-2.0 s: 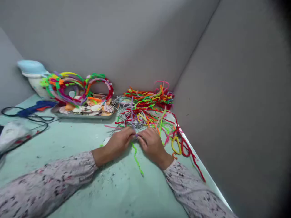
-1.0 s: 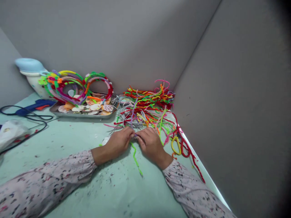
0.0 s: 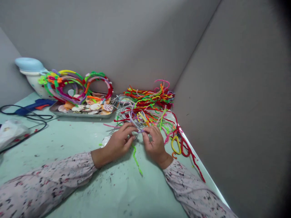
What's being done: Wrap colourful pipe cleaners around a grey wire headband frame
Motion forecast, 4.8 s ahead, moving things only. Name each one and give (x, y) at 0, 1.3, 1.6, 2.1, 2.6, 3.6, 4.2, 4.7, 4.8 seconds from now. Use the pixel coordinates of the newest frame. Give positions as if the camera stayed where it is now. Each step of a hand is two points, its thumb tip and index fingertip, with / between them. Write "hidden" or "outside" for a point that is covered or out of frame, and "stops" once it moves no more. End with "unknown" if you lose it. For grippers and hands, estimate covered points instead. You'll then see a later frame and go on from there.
purple pipe cleaner: (131, 118) (117, 122) (117, 123) (117, 122) (117, 121) (117, 124) (123, 125) (122, 116) (125, 106)
grey wire headband frame: (137, 128) (133, 125) (132, 126) (132, 126) (132, 126) (135, 129) (136, 131) (136, 134) (136, 134)
left hand: (133, 136)/(139, 132) (135, 135)/(136, 137) (134, 135)/(135, 138) (133, 136)/(133, 140) (133, 138)/(134, 137) (132, 135)/(135, 134) (133, 137)/(138, 133) (132, 134)/(133, 133) (132, 133)/(134, 130)
right hand: (145, 134)/(142, 132) (140, 135)/(138, 135) (139, 136)/(138, 136) (138, 137)/(137, 137) (138, 137)/(137, 137) (137, 137)/(136, 137) (140, 135)/(138, 134) stops

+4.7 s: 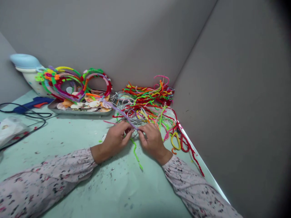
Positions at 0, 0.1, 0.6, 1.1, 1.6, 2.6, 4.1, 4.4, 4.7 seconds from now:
purple pipe cleaner: (121, 113) (124, 102) (113, 116) (114, 123) (107, 122) (108, 121) (110, 119) (113, 117) (113, 117)
right hand: (139, 132)/(137, 130) (139, 132)/(137, 131) (139, 133)/(136, 131) (138, 133)/(137, 134) (139, 133)/(136, 132) (138, 134)/(137, 134) stops

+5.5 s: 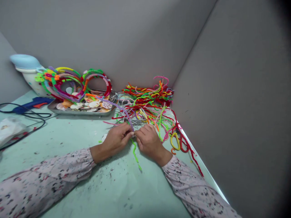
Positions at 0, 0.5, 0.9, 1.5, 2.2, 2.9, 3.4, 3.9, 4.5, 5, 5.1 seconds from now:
purple pipe cleaner: (121, 109) (121, 108) (122, 107) (124, 108) (123, 107) (126, 106) stops

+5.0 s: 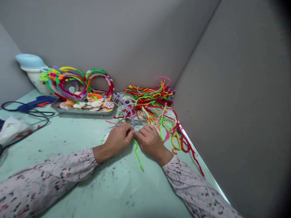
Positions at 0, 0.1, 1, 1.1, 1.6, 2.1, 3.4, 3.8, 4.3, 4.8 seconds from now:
purple pipe cleaner: (129, 107) (129, 107) (135, 104) (136, 105) (137, 107) (137, 107) (133, 112) stops
left hand: (132, 131)/(131, 134) (133, 131)/(131, 134) (132, 131)/(137, 129) stops
right hand: (136, 136)/(136, 137) (137, 135)/(137, 136) (139, 133)/(137, 132) stops

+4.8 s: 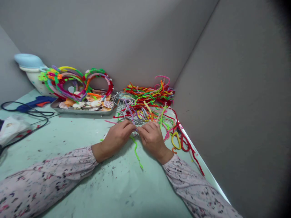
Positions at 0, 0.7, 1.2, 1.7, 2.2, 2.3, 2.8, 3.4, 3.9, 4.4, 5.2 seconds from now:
purple pipe cleaner: (131, 112) (130, 113) (130, 112) (127, 113) (126, 113) (126, 113) (126, 113) (125, 113) (126, 116) (107, 135) (106, 145)
grey wire headband frame: (137, 130) (136, 130) (136, 129) (136, 130) (135, 129) (135, 129) (136, 129) (136, 129) (136, 118) (138, 123) (138, 128)
right hand: (139, 132)/(136, 130) (140, 131)/(137, 130) (139, 132)/(136, 131) (139, 132)/(136, 131) (139, 132)/(136, 131) (139, 132)/(136, 131) (139, 132)/(136, 131) (139, 133)/(137, 132) (144, 129)/(142, 127) (144, 130)/(142, 128) (141, 131)/(138, 129)

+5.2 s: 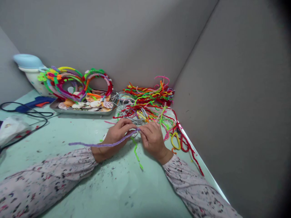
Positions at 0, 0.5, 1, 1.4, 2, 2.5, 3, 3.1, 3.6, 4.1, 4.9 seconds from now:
purple pipe cleaner: (105, 145) (112, 120) (113, 117) (114, 115) (118, 112) (121, 110) (122, 110) (122, 110) (124, 110) (125, 110) (120, 111)
left hand: (134, 131)/(137, 127) (134, 130)/(136, 129) (133, 131)/(135, 129) (133, 131)/(135, 131) (134, 129)/(133, 133) (133, 129)/(131, 135) (134, 130)/(131, 136) (134, 130)/(130, 136) (134, 129)/(131, 134) (134, 130)/(130, 135) (131, 127)/(130, 132)

